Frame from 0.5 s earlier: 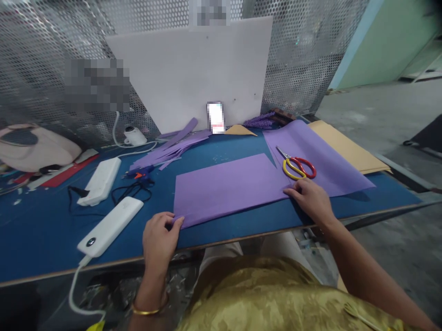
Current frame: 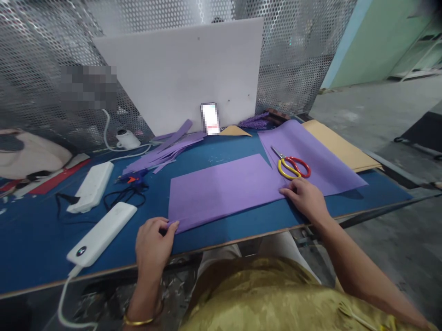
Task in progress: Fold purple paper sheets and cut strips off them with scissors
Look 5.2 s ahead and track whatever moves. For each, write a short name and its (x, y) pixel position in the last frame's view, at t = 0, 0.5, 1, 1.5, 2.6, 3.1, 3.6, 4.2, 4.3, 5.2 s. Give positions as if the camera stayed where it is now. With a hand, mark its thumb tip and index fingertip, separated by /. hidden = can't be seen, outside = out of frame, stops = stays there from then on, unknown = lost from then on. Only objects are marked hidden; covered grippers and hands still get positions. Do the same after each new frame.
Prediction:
left hand: (176, 220)/(169, 233) (174, 219)/(166, 224) (192, 238)/(194, 218) (236, 251)/(210, 215) (248, 239)/(244, 208) (257, 240)/(243, 206) (238, 243)/(219, 214) (226, 243)/(211, 215) (233, 243)/(227, 214) (248, 245)/(235, 211)
right hand: (280, 186)/(292, 193) (281, 187)/(290, 191) (280, 202)/(275, 196) (259, 221)/(268, 195) (237, 246)/(243, 209) (274, 214)/(287, 192) (232, 245)/(239, 209) (230, 244)/(236, 210) (227, 245)/(232, 212) (260, 218)/(269, 194)

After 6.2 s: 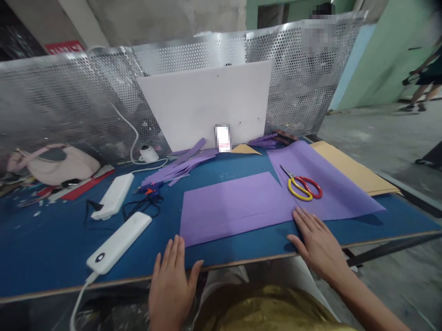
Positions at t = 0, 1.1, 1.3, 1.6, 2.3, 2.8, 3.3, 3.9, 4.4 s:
left hand: (200, 260)/(182, 235) (260, 262)/(242, 228) (226, 259)/(211, 232) (208, 259)/(188, 237) (252, 259)/(237, 226) (219, 256)/(198, 231) (252, 262)/(238, 230) (211, 261)/(190, 236) (256, 260)/(244, 232)
right hand: (288, 234)/(293, 212) (289, 233)/(294, 211) (289, 233)/(293, 212) (287, 232)/(293, 212) (267, 248)/(269, 220) (277, 236)/(286, 214) (256, 254)/(260, 224) (286, 232)/(293, 214) (252, 253)/(254, 226)

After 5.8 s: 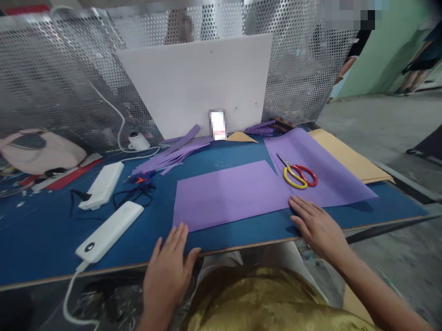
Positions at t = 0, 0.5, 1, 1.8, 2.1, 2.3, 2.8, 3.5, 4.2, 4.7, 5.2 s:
narrower purple paper sheet: (229, 193) (226, 194) (227, 189) (228, 182) (230, 182) (232, 178) (208, 136) (229, 193) (233, 198) stops
red and yellow handled scissors: (294, 172) (294, 172) (294, 172) (294, 172) (289, 171) (289, 171) (287, 170) (303, 164) (295, 241) (316, 272) (304, 275)
left hand: (197, 249)/(188, 227) (184, 233)/(197, 218) (195, 217)/(203, 213) (240, 209)/(232, 208) (241, 203)/(228, 205) (238, 186)/(231, 188) (188, 130)/(187, 129) (202, 185)/(203, 184) (234, 224)/(232, 221) (257, 236)/(251, 237) (259, 242)/(257, 240)
right hand: (290, 217)/(286, 201) (275, 208)/(267, 204) (251, 205)/(245, 204) (268, 181)/(256, 174) (293, 173)/(291, 159) (298, 178)/(299, 175) (297, 177)/(298, 172) (302, 178)/(300, 167) (297, 260)/(274, 232) (331, 309)/(293, 274) (308, 307)/(292, 291)

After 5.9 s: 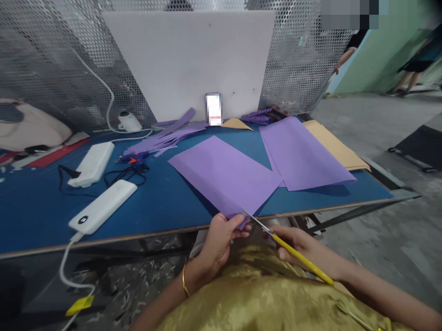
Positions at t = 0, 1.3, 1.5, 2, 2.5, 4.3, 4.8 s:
red and yellow handled scissors: (280, 241) (280, 239) (276, 237) (277, 236) (282, 235) (273, 228) (268, 227)
left hand: (248, 215)/(247, 215) (249, 216)/(247, 218) (252, 218)/(250, 220) (251, 217)/(249, 220) (240, 208)/(241, 209) (241, 211)/(241, 216) (242, 212)/(243, 217)
right hand: (274, 255)/(266, 249) (275, 249)/(270, 251) (268, 244)/(271, 251) (267, 244)/(280, 252) (273, 246)/(276, 249) (264, 237)/(271, 246) (258, 233)/(262, 243)

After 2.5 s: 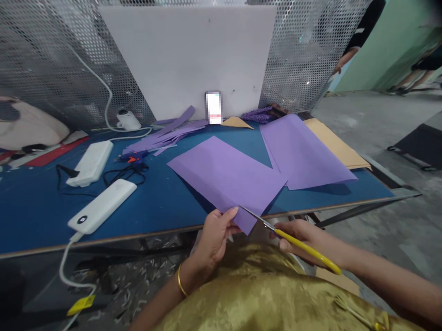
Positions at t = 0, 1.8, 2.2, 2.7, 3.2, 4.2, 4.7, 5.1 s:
narrower purple paper sheet: (227, 177) (226, 179) (226, 180) (225, 180) (225, 179) (227, 185) stops
red and yellow handled scissors: (283, 234) (274, 228) (269, 227) (265, 224) (264, 222) (294, 220) (280, 229) (282, 227)
left hand: (242, 208)/(242, 208) (242, 211)/(242, 216) (243, 211)/(244, 216) (243, 211)/(244, 215) (242, 210)/(242, 212) (230, 202)/(227, 205) stops
right hand: (275, 246)/(277, 249) (266, 237)/(273, 246) (259, 233)/(263, 242) (251, 234)/(268, 241) (251, 233)/(270, 238) (303, 223)/(292, 241) (282, 225)/(283, 250) (279, 221)/(280, 247)

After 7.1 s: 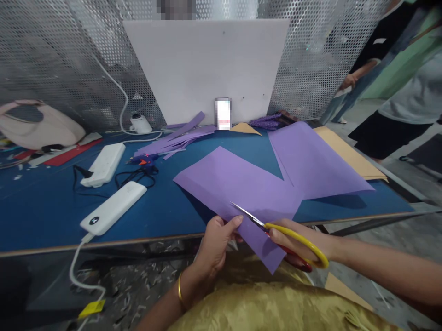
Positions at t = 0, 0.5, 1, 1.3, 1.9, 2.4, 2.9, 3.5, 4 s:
red and yellow handled scissors: (274, 229) (278, 230) (274, 229) (274, 229) (268, 226) (263, 223) (262, 221) stops
left hand: (245, 216)/(243, 220) (230, 205)/(225, 200) (232, 206)/(227, 201) (232, 206)/(227, 200) (235, 207)/(228, 203) (237, 208)/(231, 204) (240, 210)/(233, 206) (230, 203)/(228, 200) (224, 201)/(221, 198)
right hand: (266, 232)/(278, 253) (272, 242)/(278, 249) (268, 237)/(276, 243) (266, 238)/(277, 244) (261, 234)/(272, 243) (255, 236)/(269, 238) (253, 229)/(266, 236) (254, 231)/(265, 231) (254, 227)/(265, 231)

